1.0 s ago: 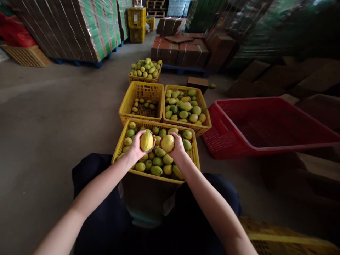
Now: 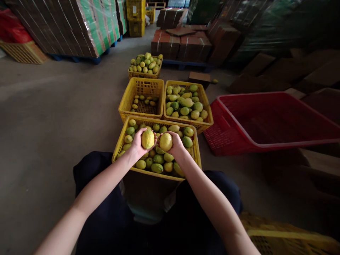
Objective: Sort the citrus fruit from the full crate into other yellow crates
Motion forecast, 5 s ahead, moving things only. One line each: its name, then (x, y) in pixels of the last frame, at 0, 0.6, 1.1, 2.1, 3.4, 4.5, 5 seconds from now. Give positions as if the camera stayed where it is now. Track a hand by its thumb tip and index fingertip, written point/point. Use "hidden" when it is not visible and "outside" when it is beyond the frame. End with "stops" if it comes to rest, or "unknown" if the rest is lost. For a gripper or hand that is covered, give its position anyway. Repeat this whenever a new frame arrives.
ridged yellow lemon: (148, 139) (148, 138) (147, 137) (148, 137) (155, 144) (148, 133) (147, 129)
smooth round yellow lemon: (166, 142) (164, 142) (162, 143) (166, 138) (171, 148) (167, 135) (170, 133)
left hand: (147, 129)/(152, 128) (147, 128)/(151, 129) (145, 128)/(149, 129) (144, 130)/(148, 129) (149, 142)/(162, 138) (145, 122)/(148, 124) (144, 118)/(148, 117)
right hand: (164, 130)/(162, 129) (164, 133)/(162, 133) (163, 136)/(160, 135) (167, 131)/(164, 130) (178, 139)/(169, 141) (167, 127)/(166, 129) (172, 122)/(169, 124)

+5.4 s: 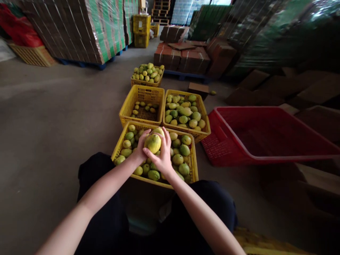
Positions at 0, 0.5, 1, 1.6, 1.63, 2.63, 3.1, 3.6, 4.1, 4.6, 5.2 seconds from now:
ridged yellow lemon: (153, 143) (167, 136) (163, 140) (172, 137) (172, 136) (172, 141) (169, 134) (169, 133) (174, 141) (173, 139) (170, 129)
smooth round yellow lemon: (158, 132) (145, 128) (147, 136) (150, 130) (150, 131) (151, 136) (151, 129) (151, 130) (151, 138) (150, 134) (149, 130)
left hand: (151, 129)/(154, 133) (139, 112)/(145, 121) (145, 120)/(152, 131) (149, 123)/(155, 117) (149, 122)/(155, 117) (151, 121)/(150, 123) (146, 127)/(150, 121) (147, 126)/(152, 121) (151, 118)/(155, 128) (149, 121)/(150, 122) (146, 123)/(152, 116)
right hand: (143, 148)/(152, 133) (157, 142)/(169, 129) (155, 145)/(164, 134) (176, 129)/(170, 124) (177, 129)/(171, 123) (177, 125)/(175, 129) (173, 128)/(169, 126) (174, 126)/(169, 127) (179, 124)/(169, 131) (178, 122)/(170, 129) (179, 124)/(171, 122)

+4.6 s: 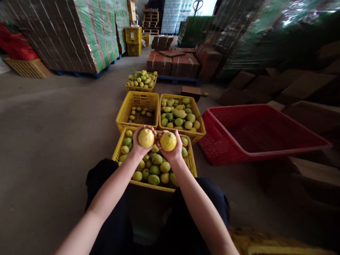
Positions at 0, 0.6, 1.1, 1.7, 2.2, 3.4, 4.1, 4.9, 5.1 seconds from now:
ridged yellow lemon: (168, 142) (165, 133) (158, 131) (146, 131) (146, 135) (137, 139) (130, 136) (177, 115) hidden
smooth round yellow lemon: (146, 138) (146, 134) (147, 136) (152, 142) (162, 137) hidden hidden hidden hidden
left hand: (145, 126)/(146, 127) (142, 128)/(147, 121) (145, 126)/(153, 119) (141, 124)/(149, 124) (144, 119)/(144, 123) (135, 133)/(138, 129) (127, 132)/(131, 127) (178, 107)/(177, 109) (183, 103)/(181, 105)
right hand: (172, 126)/(165, 132) (174, 127)/(166, 125) (142, 145)/(151, 128) (144, 148)/(152, 134) (154, 143)/(164, 130) unknown

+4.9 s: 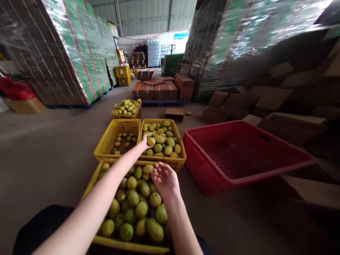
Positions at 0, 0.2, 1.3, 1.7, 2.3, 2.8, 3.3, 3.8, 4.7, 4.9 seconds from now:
oval yellow lemon: hidden hidden hidden (119, 186) (146, 180) (132, 177) (127, 177) (133, 174) (129, 182) (129, 181)
green-yellow lemon: hidden hidden hidden hidden hidden (115, 172) (108, 171) (113, 170) (112, 179) (112, 180)
left hand: (150, 133)/(151, 136) (154, 130)/(153, 131) (117, 207)/(109, 198) (120, 181)/(118, 175) (134, 202)/(131, 193) (110, 166)/(117, 168) (115, 178)/(112, 163) (111, 158)/(117, 166) (110, 171)/(117, 176) (110, 170)/(117, 175)
right hand: (158, 163)/(160, 163) (163, 162)/(165, 162) (152, 173)/(154, 169) (133, 174)/(130, 179) (146, 170)/(145, 171) (133, 166)/(131, 166) (127, 169)/(128, 166) (130, 164)/(133, 162) (125, 170)/(129, 172) (125, 170)/(129, 172)

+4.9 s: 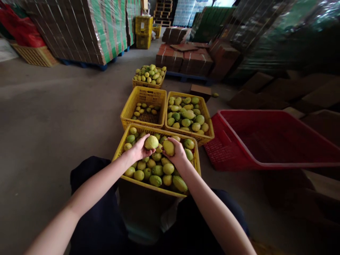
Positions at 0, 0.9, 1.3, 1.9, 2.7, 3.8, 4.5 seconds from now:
oval yellow lemon: (168, 147) (163, 140) (165, 139) (171, 137) (170, 141) (170, 139) (172, 138)
green-yellow lemon: (151, 143) (150, 136) (152, 133) (156, 134) (159, 139) (159, 142) (157, 142)
left hand: (150, 135)/(157, 140) (149, 126)/(152, 140) (154, 126)/(152, 137) (159, 138)/(153, 131) (160, 149)/(162, 132) (164, 157)/(160, 131) (162, 152)/(159, 133)
right hand: (165, 137)/(168, 139) (162, 133)/(159, 141) (165, 131)/(160, 140) (170, 133)/(171, 131) (165, 141)/(164, 133) (165, 146)/(166, 130) (163, 146)/(170, 129)

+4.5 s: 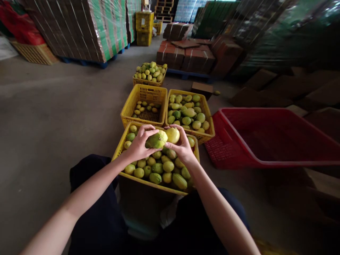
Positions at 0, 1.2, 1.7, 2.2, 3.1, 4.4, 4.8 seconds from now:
oval yellow lemon: (172, 135) (165, 145) (164, 146) (162, 147) (162, 143) (160, 135) (155, 134)
green-yellow lemon: (157, 140) (150, 142) (148, 144) (148, 145) (147, 140) (155, 146) (164, 144)
left hand: (162, 149)/(159, 130) (149, 133)/(153, 136) (148, 136)/(153, 137) (145, 139)/(150, 138) (142, 134)/(147, 131) (153, 129)/(158, 130) (150, 128)/(155, 127)
right hand: (163, 143)/(170, 127) (161, 133)/(162, 138) (160, 134)/(160, 139) (160, 138)/(160, 141) (162, 137)/(157, 138) (143, 154)/(152, 136) unknown

